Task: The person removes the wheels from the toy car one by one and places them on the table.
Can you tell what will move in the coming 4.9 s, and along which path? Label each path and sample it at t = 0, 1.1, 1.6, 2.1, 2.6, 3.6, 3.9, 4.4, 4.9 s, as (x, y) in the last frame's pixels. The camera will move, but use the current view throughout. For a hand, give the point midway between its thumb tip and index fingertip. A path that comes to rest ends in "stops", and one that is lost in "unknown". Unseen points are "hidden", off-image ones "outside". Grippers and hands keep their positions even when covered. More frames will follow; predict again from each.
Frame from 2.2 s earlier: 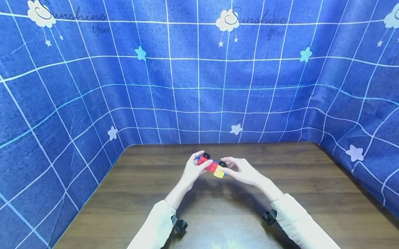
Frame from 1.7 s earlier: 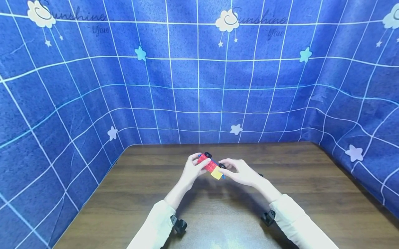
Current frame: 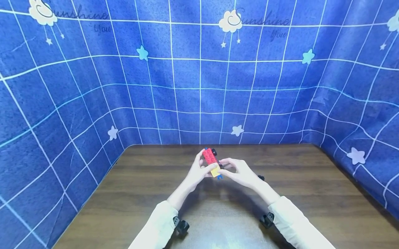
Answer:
right hand: (215, 167) (213, 171) (213, 167) (212, 169) (214, 171) (214, 172) (216, 173) stops

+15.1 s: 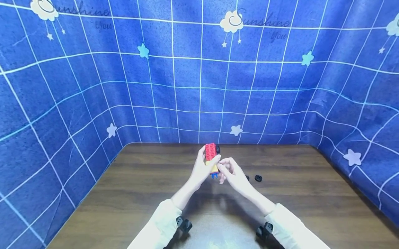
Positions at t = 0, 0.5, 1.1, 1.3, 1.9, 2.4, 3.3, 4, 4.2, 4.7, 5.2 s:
right hand: (215, 165) (214, 166) (215, 166) (215, 167) (216, 165) (216, 163) (217, 172) (219, 171) (216, 168) (212, 170) (212, 173)

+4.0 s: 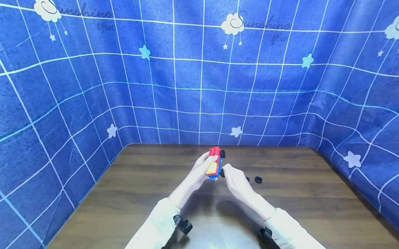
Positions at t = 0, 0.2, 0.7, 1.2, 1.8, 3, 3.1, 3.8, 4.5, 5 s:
red, yellow and blue toy car: (214, 163) (213, 163) (210, 164) (208, 165) (208, 167) (206, 168) stops
black toy wheel: (223, 173) (222, 171) (220, 171) (218, 173) (227, 171) (237, 172) (238, 173) (248, 173) (255, 173) (260, 173)
left hand: (212, 155) (210, 154) (207, 154) (205, 156) (206, 157) (205, 159) stops
right hand: (219, 172) (216, 170) (212, 171) (212, 174) (221, 173) (232, 174) (234, 174) (244, 173) (251, 173) (256, 173)

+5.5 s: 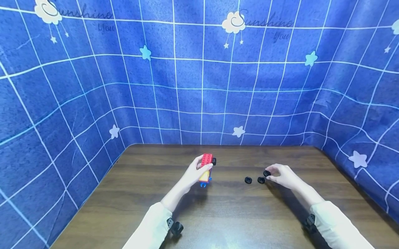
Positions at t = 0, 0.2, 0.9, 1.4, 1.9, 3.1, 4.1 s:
black toy wheel: (267, 174) (268, 174) (272, 179) stops
right hand: (262, 173) (264, 174) (268, 180) (268, 180) (268, 179) (253, 166) (230, 163)

